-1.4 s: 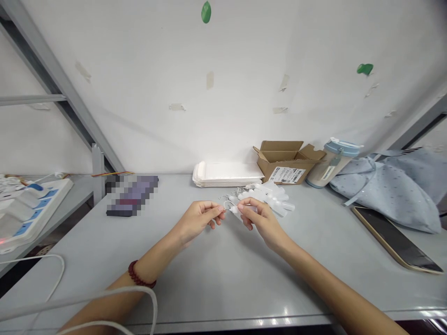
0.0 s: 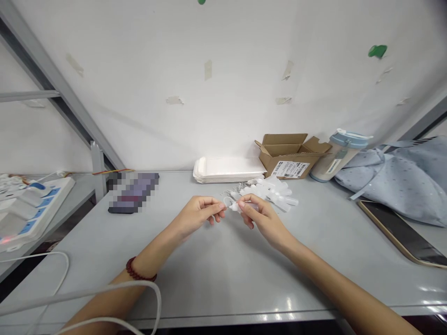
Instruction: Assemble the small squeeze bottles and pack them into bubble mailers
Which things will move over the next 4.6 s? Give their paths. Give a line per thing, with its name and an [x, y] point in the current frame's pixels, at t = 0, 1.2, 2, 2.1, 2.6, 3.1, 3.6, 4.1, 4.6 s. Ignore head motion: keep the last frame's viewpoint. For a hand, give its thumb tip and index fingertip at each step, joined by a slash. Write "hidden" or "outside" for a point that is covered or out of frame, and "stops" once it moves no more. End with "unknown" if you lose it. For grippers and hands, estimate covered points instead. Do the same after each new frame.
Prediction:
small translucent squeeze bottle: [237, 207] [237, 208] [234, 205] [223, 202] [210, 215] [209, 216] [208, 217] hidden hidden
left hand: [226, 204]/[225, 215] [226, 203]/[228, 215] [218, 203]/[216, 212] [209, 196]/[207, 206] [203, 203]/[198, 211] [218, 213]/[219, 212] [207, 219]/[217, 217] [215, 204]/[217, 200] [220, 208]/[222, 214]
right hand: [241, 202]/[240, 209] [241, 202]/[241, 210] [238, 207]/[238, 206] [242, 204]/[241, 202] [247, 203]/[238, 202] [254, 207]/[240, 204] [247, 203]/[241, 204] [244, 201]/[240, 202] [247, 197]/[242, 197]

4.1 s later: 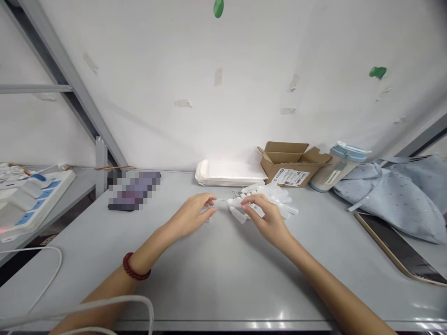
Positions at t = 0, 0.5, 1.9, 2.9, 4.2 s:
small translucent squeeze bottle: [236, 202] [238, 206] [234, 217] [238, 212] [225, 224]
left hand: [216, 207]/[218, 203] [221, 211]/[223, 218] [223, 221]/[222, 229] [225, 216]/[228, 221] [226, 204]/[223, 217]
right hand: [246, 205]/[241, 206] [249, 202]/[243, 201] [241, 212]/[237, 215] [246, 203]/[244, 214] [230, 231]/[227, 222]

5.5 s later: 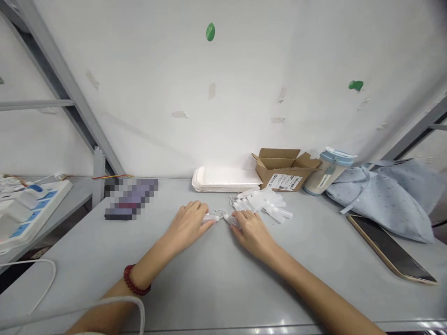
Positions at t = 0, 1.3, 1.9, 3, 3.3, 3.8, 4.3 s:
left hand: [213, 219]/[209, 214] [208, 215]/[209, 207] [213, 213]/[217, 216] [216, 212]/[220, 217] [217, 211]/[220, 216] [217, 213]/[221, 218] [219, 214]/[223, 219]
right hand: [235, 226]/[233, 221] [242, 212]/[234, 215] stops

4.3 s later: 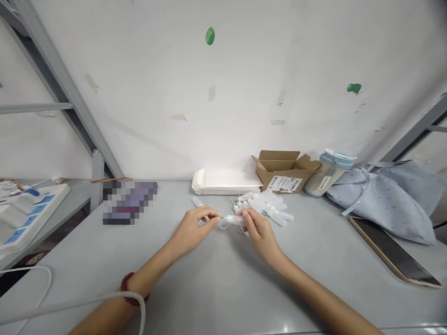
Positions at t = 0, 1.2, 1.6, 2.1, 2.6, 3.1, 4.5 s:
small translucent squeeze bottle: [235, 220] [227, 226] [233, 219] [234, 219] [232, 220] [232, 222] [203, 210]
left hand: [219, 218]/[223, 223] [220, 221]/[223, 223] [220, 218]/[223, 210] [220, 216]/[222, 212] [221, 220]/[226, 214] [223, 223]/[228, 216] [207, 209]/[202, 213]
right hand: [244, 213]/[237, 221] [236, 223]/[228, 228] [240, 217]/[233, 221] [241, 215]/[234, 220] [236, 220]/[230, 226] [236, 222]/[229, 226] [240, 215]/[237, 215]

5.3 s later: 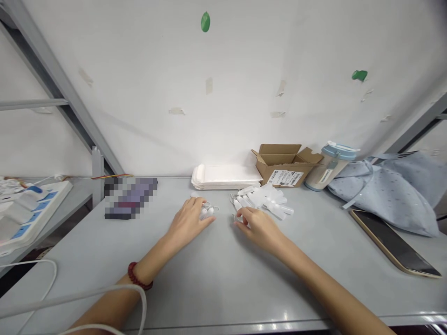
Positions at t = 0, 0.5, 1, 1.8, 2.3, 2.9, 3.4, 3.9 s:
small translucent squeeze bottle: [196, 197] [196, 197] [196, 197] [196, 197] [204, 194] stops
small translucent squeeze bottle: [206, 212] [202, 211] [203, 211] [206, 210] [207, 203] hidden hidden hidden
small translucent squeeze bottle: [205, 205] [199, 206] [197, 205] [198, 207] [202, 199] [198, 198] stops
left hand: [211, 216]/[207, 207] [204, 215]/[199, 202] [206, 215]/[201, 196] [204, 216]/[199, 193] [206, 208]/[206, 197] [218, 209]/[222, 208] [221, 212]/[224, 217] [222, 214]/[224, 219]
right hand: [238, 223]/[237, 220] [245, 230]/[247, 224] [243, 233]/[245, 229] [239, 231]/[244, 229] [238, 227]/[242, 225] [235, 223]/[236, 220] [233, 224]/[233, 221] [233, 227]/[232, 224]

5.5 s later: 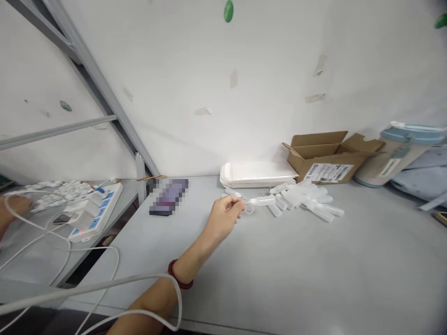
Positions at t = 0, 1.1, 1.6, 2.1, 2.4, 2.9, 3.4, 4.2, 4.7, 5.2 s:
small translucent squeeze bottle: [262, 201] [262, 204] [262, 204] [264, 207] [266, 211] [265, 213] [265, 220] [251, 220] [237, 209] [237, 209]
left hand: [244, 201]/[245, 208] [246, 204]/[246, 212] [246, 203]/[245, 211] [248, 205]/[246, 213] [252, 208]/[251, 217] [252, 212]/[251, 218] [254, 218]/[251, 225] [240, 220]/[238, 229] [224, 213]/[220, 219] [229, 203]/[222, 214]

